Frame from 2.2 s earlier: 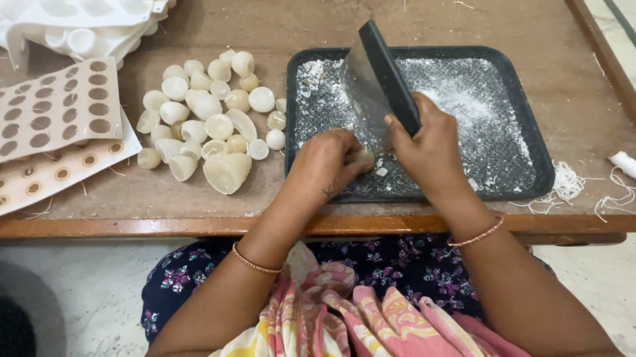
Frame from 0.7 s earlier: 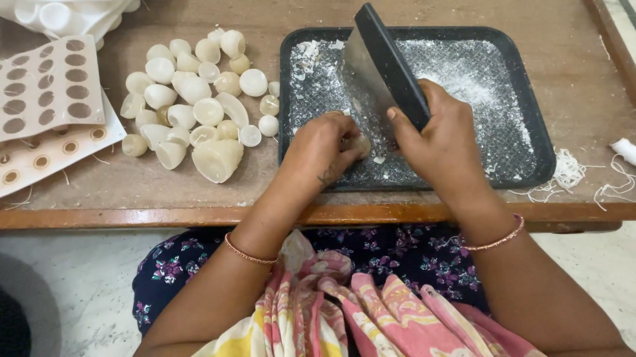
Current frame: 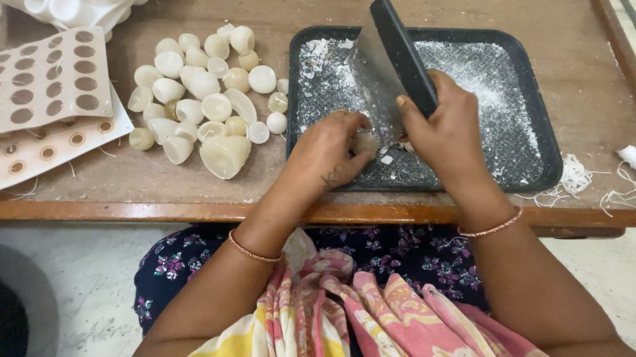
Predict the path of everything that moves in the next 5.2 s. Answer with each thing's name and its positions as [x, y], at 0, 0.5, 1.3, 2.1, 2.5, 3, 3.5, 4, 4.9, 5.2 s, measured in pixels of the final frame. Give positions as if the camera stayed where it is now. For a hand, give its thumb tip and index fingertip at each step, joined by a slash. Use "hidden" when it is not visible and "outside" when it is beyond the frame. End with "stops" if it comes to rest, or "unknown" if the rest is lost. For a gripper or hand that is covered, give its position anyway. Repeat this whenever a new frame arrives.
metal bench scraper with black handle: [390, 73] [380, 77] [405, 70] [379, 74] [391, 77] [374, 75] [399, 69] [367, 76] [392, 88] [397, 82]
right hand: [400, 102]/[408, 89] [390, 114]/[397, 111] [413, 94]/[422, 82] [388, 105]/[394, 90] [399, 110]/[411, 92] [381, 106]/[387, 100] [404, 104]/[408, 92] [374, 107]/[379, 99] [401, 110]/[411, 99] [413, 116]/[426, 83]

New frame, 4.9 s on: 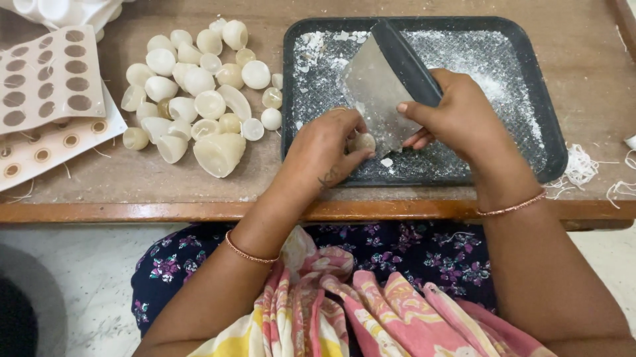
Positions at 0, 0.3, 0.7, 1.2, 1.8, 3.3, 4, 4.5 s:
metal bench scraper with black handle: [389, 85] [393, 80] [359, 78] [390, 72] [365, 70] [370, 64] [363, 68] [386, 64]
right hand: [398, 108]/[409, 96] [409, 114]/[422, 80] [379, 121]/[391, 92] [404, 106]/[416, 79] [377, 111]/[393, 83] [381, 103]/[391, 79] [378, 107]/[392, 80] [399, 92]/[412, 62]

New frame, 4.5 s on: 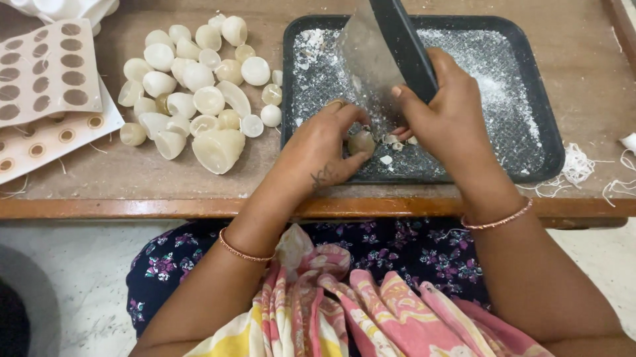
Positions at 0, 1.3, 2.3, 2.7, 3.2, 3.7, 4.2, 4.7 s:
metal bench scraper with black handle: [384, 61] [376, 72] [351, 67] [377, 68] [357, 64] [378, 65] [352, 64] [379, 62]
left hand: [365, 157]/[362, 124] [365, 150]/[350, 135] [361, 150]/[348, 138] [364, 141]/[349, 129] [361, 139]/[349, 128] [362, 140]/[351, 130] [361, 138]/[350, 132] [357, 141]/[352, 129]
right hand: [396, 90]/[409, 60] [388, 105]/[400, 77] [366, 102]/[372, 80] [387, 107]/[397, 85] [371, 101]/[380, 83] [386, 102]/[395, 80] [368, 100]/[373, 78] [388, 97]/[396, 74]

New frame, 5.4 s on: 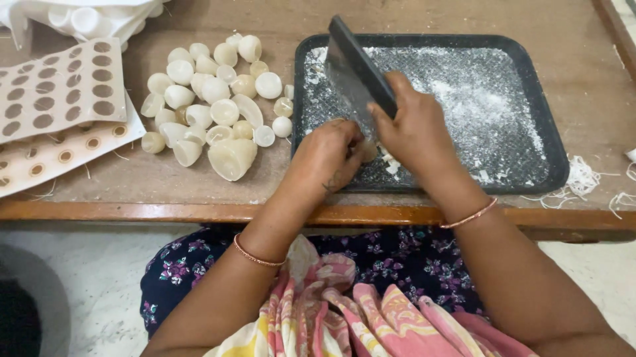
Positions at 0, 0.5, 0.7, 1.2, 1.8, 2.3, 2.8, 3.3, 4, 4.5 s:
metal bench scraper with black handle: [358, 77] [380, 85] [364, 87] [389, 82] [371, 84] [356, 81] [388, 73] [366, 90] [380, 86] [356, 84]
left hand: [367, 150]/[355, 145] [362, 153]/[357, 138] [360, 152]/[356, 138] [366, 159]/[360, 131] [363, 155]/[357, 145] stops
right hand: [366, 111]/[372, 92] [388, 117]/[398, 92] [378, 120]/[387, 97] [404, 111]/[416, 84] [379, 117]/[388, 96] [369, 113]/[377, 94] [395, 106]/[400, 79] [377, 123]/[385, 107] [389, 122]/[398, 97] [369, 115]/[377, 96]

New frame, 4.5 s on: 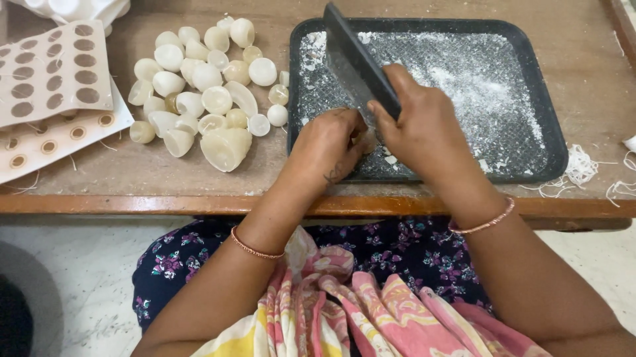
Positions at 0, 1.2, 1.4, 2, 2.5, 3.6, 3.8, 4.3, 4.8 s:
metal bench scraper with black handle: [359, 67] [367, 73] [365, 73] [379, 74] [396, 61] [371, 68] [374, 78] [365, 75] [397, 76]
right hand: [372, 101]/[380, 81] [375, 105]/[382, 77] [373, 104]/[380, 71] [386, 107]/[390, 77] [404, 89]/[417, 56] [377, 98]/[384, 64] [383, 108]/[392, 74] [372, 107]/[379, 75] [408, 96]/[415, 83]

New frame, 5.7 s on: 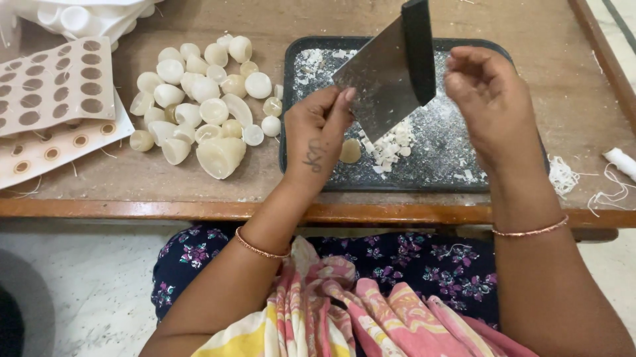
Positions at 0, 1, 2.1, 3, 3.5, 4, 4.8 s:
metal bench scraper with black handle: [390, 71] [383, 85] [359, 91] [380, 69] [397, 83] [381, 84] [372, 86]
left hand: [352, 89]/[353, 114] [358, 152]/[351, 132] [356, 155]/[347, 146] [341, 92]/[347, 96] [341, 105]/[341, 107] [360, 151]/[351, 144] [357, 154]/[351, 148]
right hand: [466, 64]/[449, 58] [401, 116]/[408, 110] [373, 116]/[382, 105] [449, 87]/[450, 65] [411, 118]/[414, 89] [393, 124]/[407, 66] [389, 121]/[397, 80]

